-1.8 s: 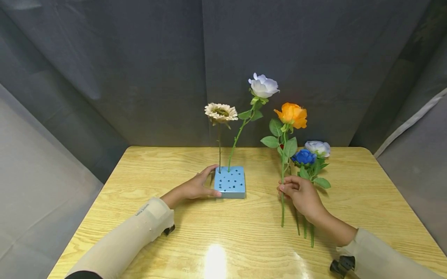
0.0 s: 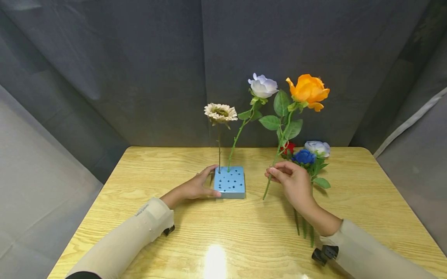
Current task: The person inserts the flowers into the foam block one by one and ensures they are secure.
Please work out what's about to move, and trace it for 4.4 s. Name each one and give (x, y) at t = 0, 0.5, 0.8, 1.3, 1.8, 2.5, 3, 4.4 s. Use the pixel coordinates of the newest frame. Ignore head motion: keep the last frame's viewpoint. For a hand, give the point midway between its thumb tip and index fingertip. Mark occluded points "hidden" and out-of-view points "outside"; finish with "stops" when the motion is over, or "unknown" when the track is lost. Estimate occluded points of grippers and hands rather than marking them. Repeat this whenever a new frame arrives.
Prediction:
orange rose: (289, 122) (279, 110) (271, 108) (263, 108) (258, 108) (255, 112) (248, 116) (247, 119)
right hand: (275, 168) (262, 157) (257, 153) (251, 150) (249, 149) (247, 154) (244, 160) (243, 162)

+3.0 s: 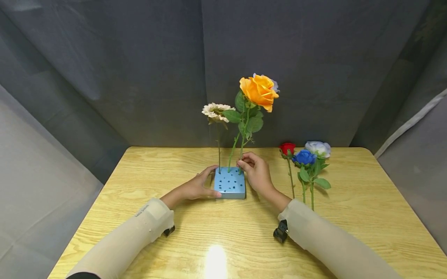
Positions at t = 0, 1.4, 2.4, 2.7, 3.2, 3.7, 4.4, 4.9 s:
right hand: (244, 160) (243, 162) (252, 162) (256, 164) (262, 167) (268, 170) (276, 173) (280, 176)

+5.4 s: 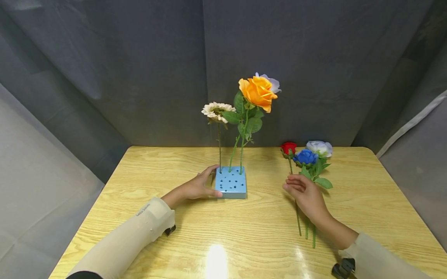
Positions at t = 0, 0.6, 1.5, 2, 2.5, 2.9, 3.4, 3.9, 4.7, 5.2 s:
red rose: (291, 171) (291, 171) (291, 176) (291, 177) (292, 178) (293, 177) (289, 175) (288, 171) (284, 159) (285, 154)
right hand: (290, 180) (297, 188) (294, 194) (295, 195) (296, 193) (296, 190) (292, 188) (288, 189) (281, 186) (280, 185)

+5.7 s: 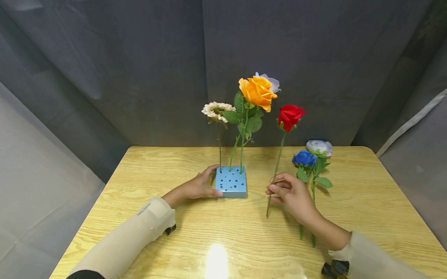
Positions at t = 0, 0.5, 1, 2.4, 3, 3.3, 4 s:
red rose: (281, 150) (269, 151) (256, 151) (237, 132) (232, 130) (230, 130) (223, 136)
right hand: (275, 184) (266, 185) (256, 185) (234, 165) (230, 160) (229, 159) (226, 162)

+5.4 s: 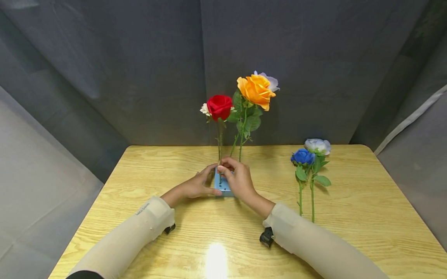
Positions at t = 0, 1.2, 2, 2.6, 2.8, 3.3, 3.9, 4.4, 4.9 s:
right hand: (224, 167) (224, 172) (226, 170) (236, 169) (241, 170) (253, 172) (266, 174) (279, 178) (292, 181)

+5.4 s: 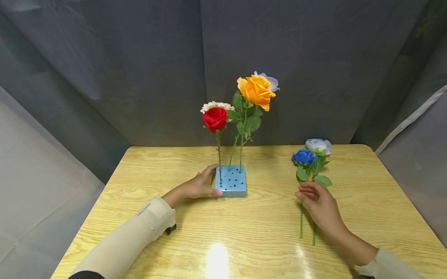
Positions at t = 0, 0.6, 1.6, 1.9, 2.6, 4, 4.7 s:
dark blue rose: (302, 177) (302, 177) (298, 178) (297, 177) (296, 171) (294, 158) (285, 154)
right hand: (302, 187) (304, 192) (301, 194) (301, 194) (299, 191) (290, 188) (280, 188)

